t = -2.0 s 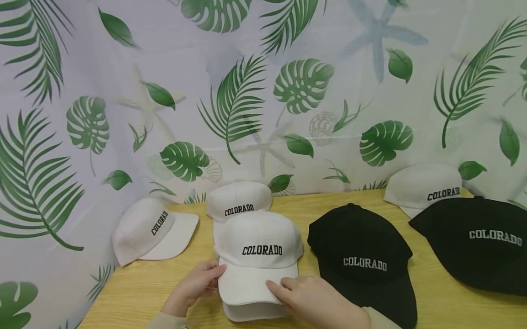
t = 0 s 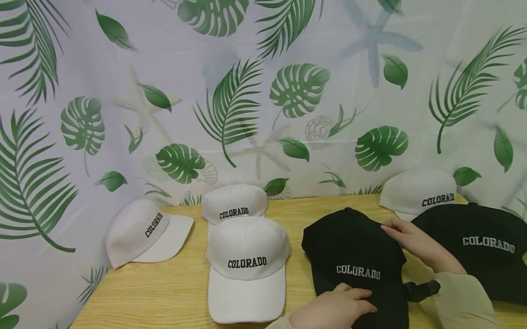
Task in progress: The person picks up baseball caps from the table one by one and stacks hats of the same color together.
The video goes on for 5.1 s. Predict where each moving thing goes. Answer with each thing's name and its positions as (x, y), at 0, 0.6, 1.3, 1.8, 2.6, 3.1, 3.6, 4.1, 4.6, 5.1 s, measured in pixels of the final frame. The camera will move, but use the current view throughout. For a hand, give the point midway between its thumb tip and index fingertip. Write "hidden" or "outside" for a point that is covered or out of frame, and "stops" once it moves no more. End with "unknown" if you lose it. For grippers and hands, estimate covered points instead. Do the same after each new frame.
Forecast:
black Colorado baseball cap: (357, 268) (351, 265) (352, 262) (346, 273) (344, 283) (344, 282) (349, 279) stops
left hand: (373, 312) (375, 319) (333, 242) (326, 221) (323, 231) (320, 223) (314, 223) (313, 223) (325, 236) (330, 276)
right hand: (379, 224) (381, 217) (375, 215) (382, 231) (369, 236) (367, 230) (373, 223) (377, 222) (377, 222) (392, 273)

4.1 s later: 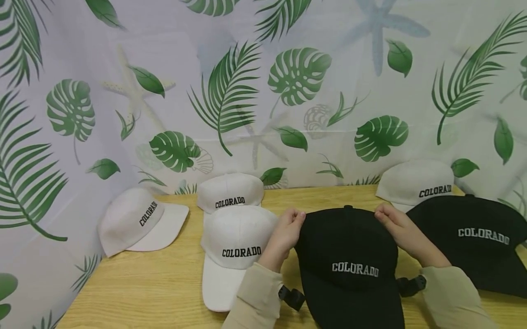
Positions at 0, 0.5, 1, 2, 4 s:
black Colorado baseball cap: (350, 266) (349, 267) (348, 265) (346, 254) (346, 257)
left hand: (310, 213) (322, 226) (325, 265) (326, 250) (325, 251)
right hand: (374, 213) (373, 213) (386, 263) (381, 253) unknown

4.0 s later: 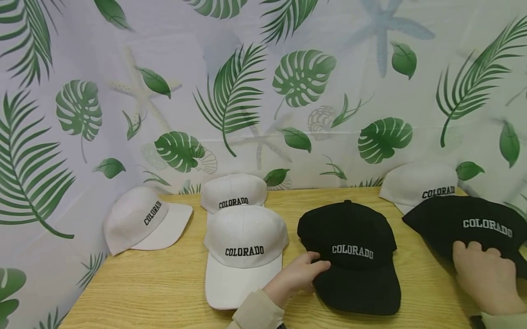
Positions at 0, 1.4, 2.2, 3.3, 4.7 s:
black Colorado baseball cap: hidden (370, 214) (356, 242) (356, 256) (355, 258)
left hand: (328, 252) (327, 250) (319, 246) (321, 248) (317, 240)

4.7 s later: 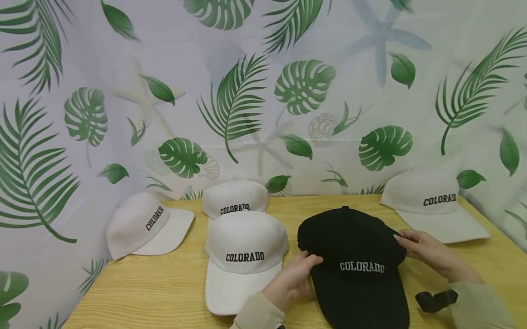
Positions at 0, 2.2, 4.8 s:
black Colorado baseball cap: (356, 266) (349, 245) (356, 259)
left hand: (318, 247) (322, 242) (334, 209)
right hand: (391, 230) (383, 218) unknown

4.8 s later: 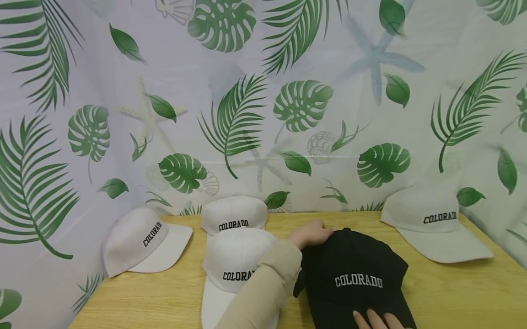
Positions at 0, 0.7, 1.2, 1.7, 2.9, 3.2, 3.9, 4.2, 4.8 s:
white Colorado baseball cap: (433, 224) (433, 224) (433, 224) (433, 224) (433, 224) (433, 224) (433, 223) (430, 218) (410, 192)
left hand: (333, 227) (334, 216) (335, 226) (332, 228) (331, 272) (330, 270) (333, 267) (334, 265) (315, 247)

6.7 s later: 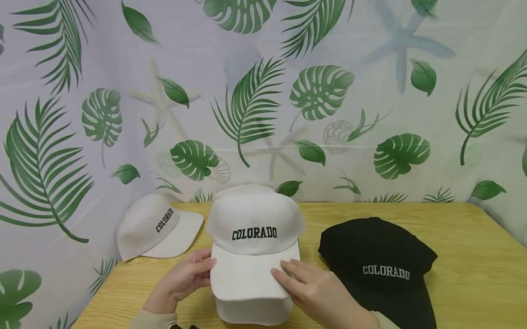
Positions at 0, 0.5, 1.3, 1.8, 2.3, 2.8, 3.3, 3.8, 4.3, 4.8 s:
black Colorado baseball cap: (380, 271) (380, 271) (380, 271) (380, 271) (380, 271) (380, 271) (401, 266) stops
white Colorado baseball cap: (254, 241) (256, 252) (255, 269) (255, 269) (265, 272) (275, 272) stops
left hand: (235, 251) (230, 260) (232, 269) (233, 260) (243, 265) (250, 264) (251, 264) (251, 262) (250, 261) (244, 252)
right hand: (285, 273) (281, 279) (282, 294) (295, 267) (300, 279) (314, 268) (335, 255) (315, 266) (309, 273) (311, 272)

